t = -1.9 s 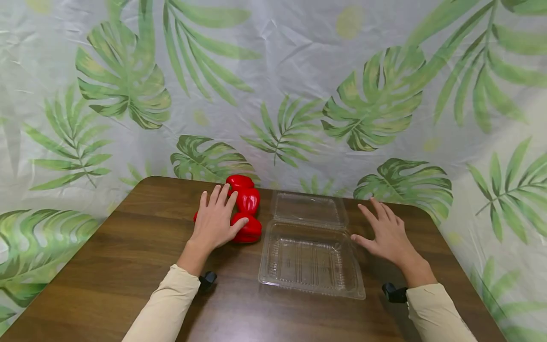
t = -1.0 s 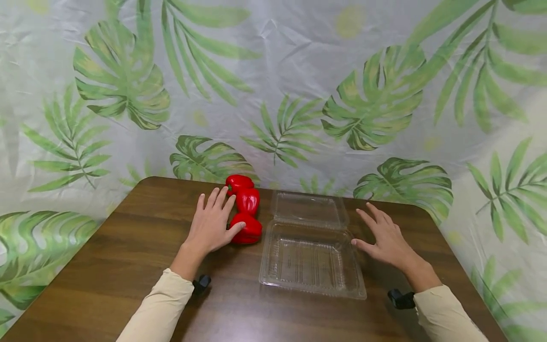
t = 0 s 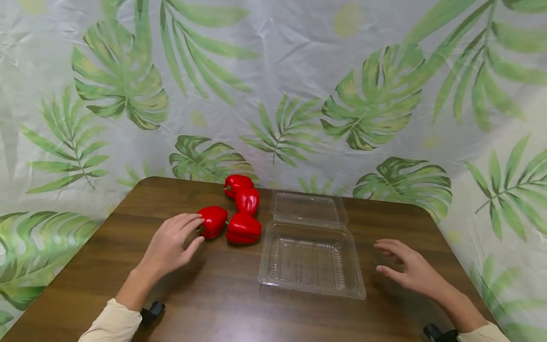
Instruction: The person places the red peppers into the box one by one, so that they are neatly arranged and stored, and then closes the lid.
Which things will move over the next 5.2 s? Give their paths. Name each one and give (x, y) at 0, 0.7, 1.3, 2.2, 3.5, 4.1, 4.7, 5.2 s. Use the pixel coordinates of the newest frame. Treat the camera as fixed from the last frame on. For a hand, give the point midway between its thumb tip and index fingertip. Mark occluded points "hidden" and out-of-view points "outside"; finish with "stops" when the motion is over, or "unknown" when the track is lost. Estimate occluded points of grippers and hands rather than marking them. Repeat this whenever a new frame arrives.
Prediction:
left hand: (209, 228) (213, 229) (215, 214) (214, 214) (211, 218) stops
right hand: (377, 256) (354, 264) stops

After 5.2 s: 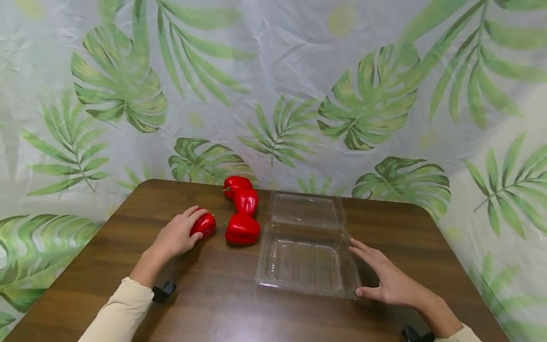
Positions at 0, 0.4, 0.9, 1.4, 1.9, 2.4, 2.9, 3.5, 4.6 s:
red bell pepper: (201, 225) (201, 225) (199, 226) (200, 221) (207, 218) (224, 223) (244, 231) (261, 237) (287, 252)
left hand: (209, 221) (209, 222) (206, 224) (207, 220) (215, 217) (234, 223) (252, 234) (269, 240) (295, 253)

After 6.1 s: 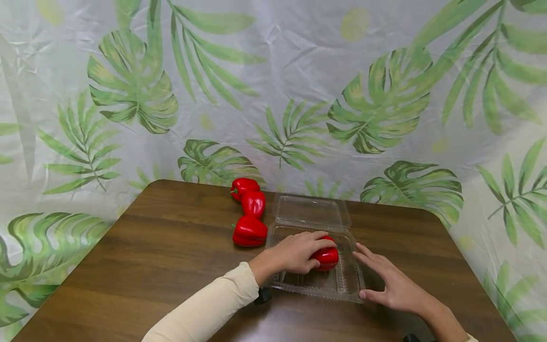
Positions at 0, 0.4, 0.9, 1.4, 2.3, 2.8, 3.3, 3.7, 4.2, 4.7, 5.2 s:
left hand: (331, 254) (332, 251) (331, 249) (331, 248) (337, 250) (337, 250) (330, 232) (288, 217) (247, 217) (257, 224) (255, 230)

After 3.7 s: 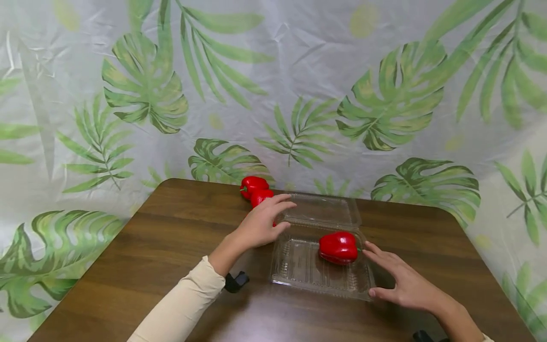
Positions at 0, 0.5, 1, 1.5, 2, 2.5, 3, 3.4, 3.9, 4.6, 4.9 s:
red bell pepper: (259, 230) (259, 230) (261, 229) (261, 233) (259, 236) (255, 238) (253, 239) stops
left hand: (296, 215) (256, 215) (266, 222) (264, 228) (262, 229) (258, 228) (260, 231) (261, 236) stops

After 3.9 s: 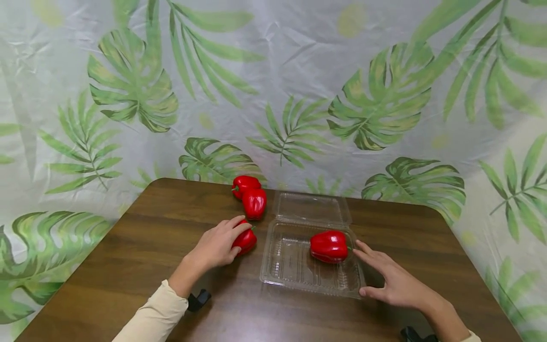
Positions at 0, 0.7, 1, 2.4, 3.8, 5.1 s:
red bell pepper: (242, 238) (242, 237) (241, 237) (259, 227) (288, 244) (290, 240)
left hand: (250, 238) (250, 237) (249, 236) (266, 225) (297, 247) (300, 241)

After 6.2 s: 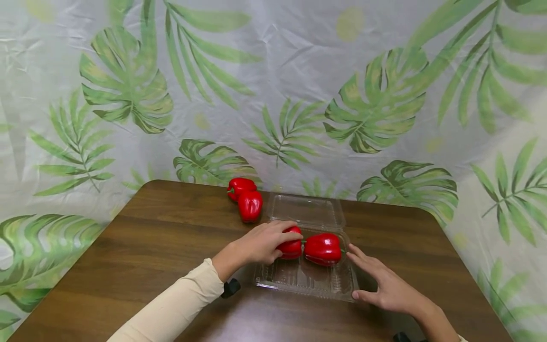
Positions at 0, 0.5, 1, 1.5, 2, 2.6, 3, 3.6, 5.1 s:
red bell pepper: (250, 206) (250, 206) (250, 206) (250, 206) (250, 206) (250, 206) (253, 203) (251, 205) (243, 218)
left hand: (295, 244) (295, 246) (295, 246) (295, 245) (295, 245) (277, 206) (263, 196) (257, 204) (252, 218)

